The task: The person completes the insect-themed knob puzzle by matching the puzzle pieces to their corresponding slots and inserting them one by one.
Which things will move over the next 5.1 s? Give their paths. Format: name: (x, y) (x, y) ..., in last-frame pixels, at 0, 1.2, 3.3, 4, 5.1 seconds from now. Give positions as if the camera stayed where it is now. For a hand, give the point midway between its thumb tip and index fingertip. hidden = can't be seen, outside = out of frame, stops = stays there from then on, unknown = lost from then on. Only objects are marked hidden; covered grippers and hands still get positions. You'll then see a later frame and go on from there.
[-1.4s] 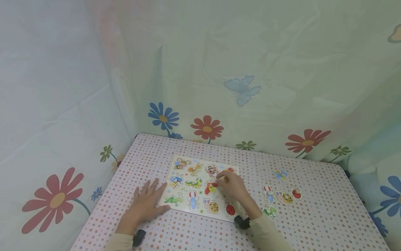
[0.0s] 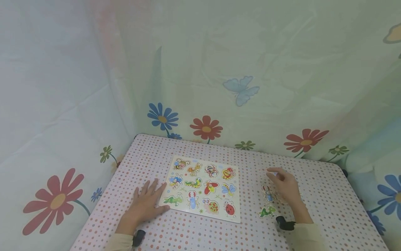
blue winged insect puzzle piece: hidden (279, 174) (256, 179) (233, 187) (227, 189)
right hand: (276, 172) (292, 174) (268, 179) (247, 186) (239, 189)

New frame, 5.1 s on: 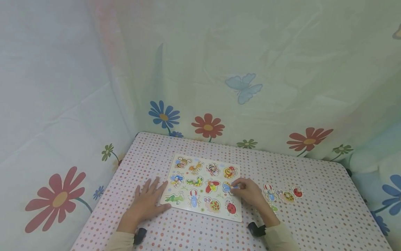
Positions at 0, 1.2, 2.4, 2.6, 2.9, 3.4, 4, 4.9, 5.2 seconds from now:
green grasshopper puzzle piece: (274, 208) (274, 208) (274, 208) (274, 208) (267, 211) (268, 211) (265, 211) (245, 200) (230, 194)
right hand: (241, 188) (246, 185) (278, 202) (277, 205) (277, 207) (276, 210) (275, 209) (255, 198) (242, 194)

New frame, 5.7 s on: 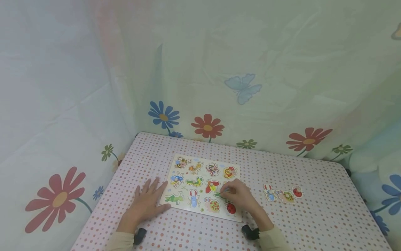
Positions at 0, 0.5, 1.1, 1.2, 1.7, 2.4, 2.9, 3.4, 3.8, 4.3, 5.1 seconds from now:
green grasshopper puzzle piece: (222, 194) (222, 194) (220, 195) (219, 195) (207, 192) (182, 192) (172, 196) stops
right hand: (230, 194) (232, 196) (231, 196) (230, 196) (219, 193) (193, 192) (183, 196) (182, 198) (181, 199) (185, 195) (218, 187)

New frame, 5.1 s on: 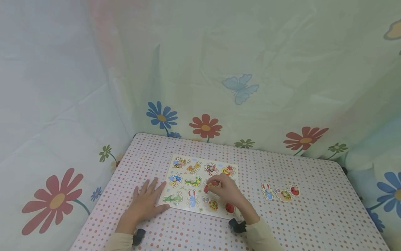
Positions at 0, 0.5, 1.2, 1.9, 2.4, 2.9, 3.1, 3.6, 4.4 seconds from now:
blue stag beetle puzzle piece with red pincers: (268, 192) (268, 192) (268, 192) (266, 190) (266, 190) (263, 190) (259, 191) (236, 191) (204, 194)
right hand: (216, 187) (243, 187) (275, 186) (276, 188) (276, 188) (275, 188) (270, 187) (247, 186) (214, 191)

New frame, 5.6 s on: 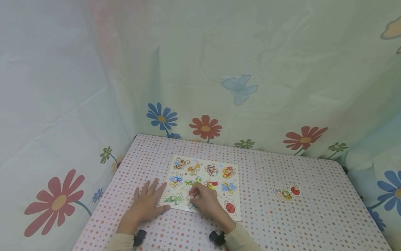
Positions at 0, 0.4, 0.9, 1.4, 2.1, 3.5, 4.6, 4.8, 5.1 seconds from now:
yellow spotted bug puzzle piece: (285, 195) (285, 195) (285, 195) (285, 195) hidden (283, 194) (253, 189) (245, 190) (235, 191)
right hand: (199, 197) (199, 197) (207, 190) (229, 184) (277, 185) (295, 194) (266, 190) (259, 191) (248, 192)

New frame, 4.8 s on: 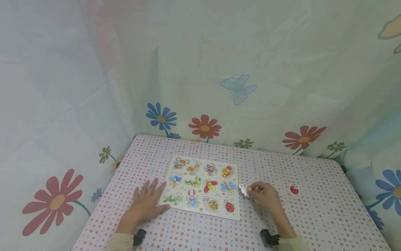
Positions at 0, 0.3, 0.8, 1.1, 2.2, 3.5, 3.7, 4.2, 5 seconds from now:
yellow spotted bug puzzle piece: (244, 189) (234, 191) (221, 196) (215, 199) (211, 203) stops
right hand: (259, 190) (247, 191) (233, 196) (227, 198) (220, 205) (219, 206) (223, 199) (257, 179) (300, 176)

